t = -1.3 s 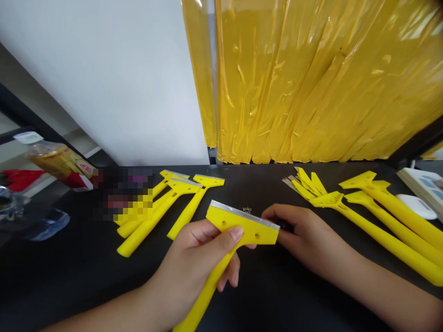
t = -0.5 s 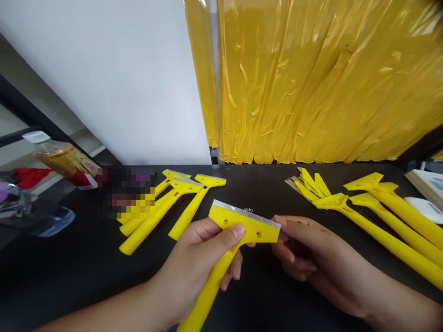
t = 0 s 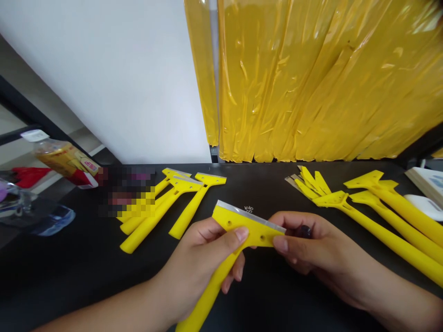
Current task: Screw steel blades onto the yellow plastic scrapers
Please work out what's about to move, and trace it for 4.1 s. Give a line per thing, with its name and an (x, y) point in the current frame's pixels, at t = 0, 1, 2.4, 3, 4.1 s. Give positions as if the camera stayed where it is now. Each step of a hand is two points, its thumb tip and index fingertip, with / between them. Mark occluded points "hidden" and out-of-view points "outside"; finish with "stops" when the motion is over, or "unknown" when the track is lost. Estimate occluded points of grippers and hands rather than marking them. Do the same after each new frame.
yellow plastic scraper with steel blade: (230, 256) (229, 257) (212, 240) stops
small screwdriver with dark red handle: (305, 233) (293, 231) (286, 201) (282, 200) (281, 201)
left hand: (247, 226)/(250, 241) (253, 233)/(254, 250) (234, 210)/(234, 232) stops
right hand: (269, 238)/(269, 247) (264, 238)/(279, 249) (288, 191)/(282, 198) (282, 185)/(279, 196) (284, 189)/(279, 196)

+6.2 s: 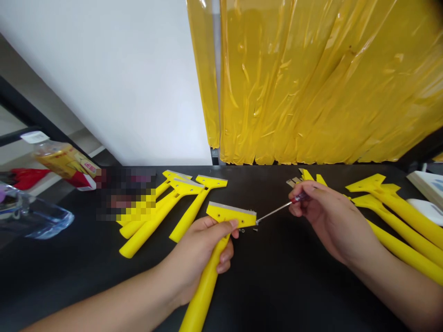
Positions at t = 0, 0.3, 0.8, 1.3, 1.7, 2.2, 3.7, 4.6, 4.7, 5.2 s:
yellow plastic scraper with steel blade: (219, 250) (223, 252) (224, 252) (222, 251) (224, 254) (224, 255) (225, 261) (225, 263) stops
small screwdriver with dark red handle: (291, 202) (290, 209) (291, 207) (289, 210) (289, 212) (299, 218) (293, 256) (297, 264) (291, 263) (296, 266)
small silver screw: (258, 221) (248, 227) (250, 224) (248, 227) (250, 231) (250, 231) (255, 236) (256, 239) (256, 240) (258, 244)
left hand: (237, 220)/(234, 236) (242, 227)/(239, 244) (243, 228)/(239, 246) (242, 226)/(240, 244) (244, 228)/(239, 247) (245, 228)/(239, 249) (249, 236)/(242, 255) (250, 238)/(243, 258) (251, 240)/(243, 259) (253, 242)/(244, 260)
right hand: (302, 184)/(295, 196) (308, 193)/(296, 202) (307, 192)/(295, 202) (305, 193)/(293, 204) (304, 193)/(293, 203) (315, 209)/(302, 210) (311, 278)/(287, 257) (314, 272)/(289, 265) (313, 280)/(289, 283) (309, 308)/(306, 279)

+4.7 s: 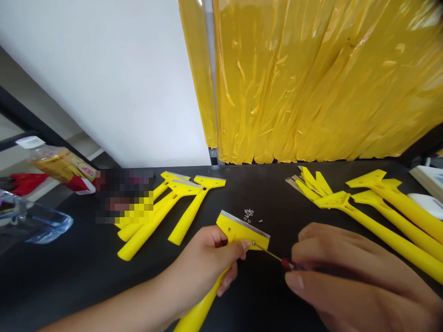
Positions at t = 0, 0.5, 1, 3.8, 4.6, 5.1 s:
small silver screw: (253, 243) (255, 246) (257, 246) hidden (258, 251) (258, 252)
left hand: (250, 241)/(243, 260) (252, 243)/(244, 261) (253, 243)/(244, 261) (255, 246)/(254, 266) (253, 251)/(246, 263) (257, 250)/(246, 265)
right hand: (312, 282)/(287, 287) (308, 312)/(304, 282) (310, 290)/(299, 271) unknown

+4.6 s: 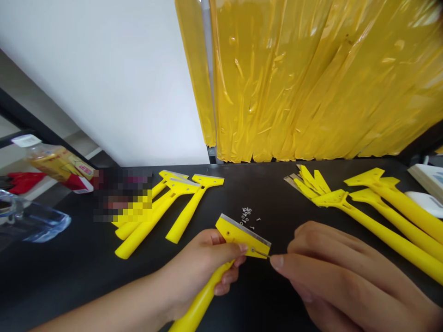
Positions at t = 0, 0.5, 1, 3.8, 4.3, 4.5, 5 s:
left hand: (250, 249)/(242, 261) (254, 249)/(242, 263) (254, 256)/(243, 277) (251, 245)/(237, 267) (250, 246)/(237, 266) (250, 245)/(236, 266) (249, 242)/(237, 262)
right hand: (302, 271)/(272, 273) (306, 272)/(287, 275) unknown

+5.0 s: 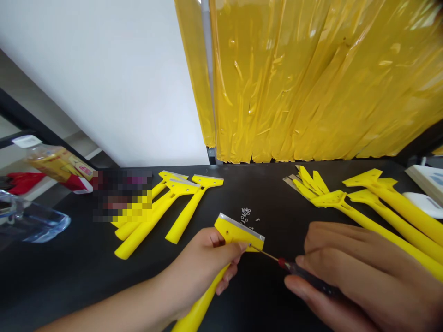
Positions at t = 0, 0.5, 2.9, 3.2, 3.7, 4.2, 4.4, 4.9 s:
yellow plastic scraper with steel blade: (222, 266) (221, 255) (248, 257) (232, 255) (202, 242) (228, 261) (239, 286) (235, 296)
small screwdriver with dark red handle: (289, 267) (290, 228) (299, 216) hidden hidden hidden hidden hidden
small silver screw: (250, 244) (246, 225) hidden hidden hidden hidden hidden hidden
left hand: (248, 242)/(236, 263) (237, 222)/(236, 245) (229, 225)/(225, 207) (237, 222)/(255, 244) (219, 208)/(228, 226) (241, 232)/(248, 238) (254, 253)/(263, 264) (264, 270)/(265, 288)
right hand: (293, 279)/(301, 293) (290, 232)/(298, 238) (279, 213)/(294, 233) (265, 220)/(273, 239) (271, 221)/(249, 211) (268, 226)/(249, 216) (264, 220)/(254, 218) (264, 226)/(262, 230)

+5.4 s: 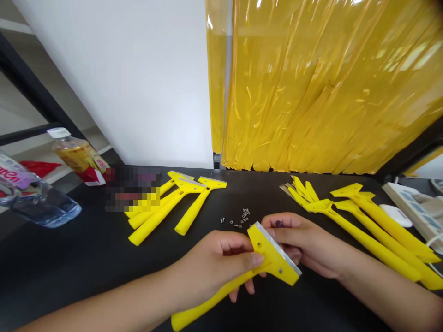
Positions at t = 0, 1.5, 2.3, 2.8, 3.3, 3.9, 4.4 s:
yellow plastic scraper with steel blade: (242, 276) (228, 239) (225, 233) (226, 233) (229, 241) (238, 264) (239, 264)
small screwdriver with dark red handle: (279, 225) (297, 196) (284, 195) (286, 196) (300, 197) (291, 212) (289, 213)
small silver screw: (261, 211) (261, 211) (263, 208) (267, 212) (275, 214) (254, 229) (253, 230)
left hand: (268, 256)/(271, 268) (236, 212)/(231, 218) (233, 208)/(228, 214) (234, 208)/(231, 215) (236, 211)/(236, 222) (251, 230)/(258, 243) (251, 231)/(257, 244)
right hand: (262, 231)/(268, 243) (301, 176)/(294, 188) (288, 181)/(283, 193) (288, 181)/(284, 194) (309, 176)/(301, 190) (302, 196)/(291, 210) (297, 198)/(287, 209)

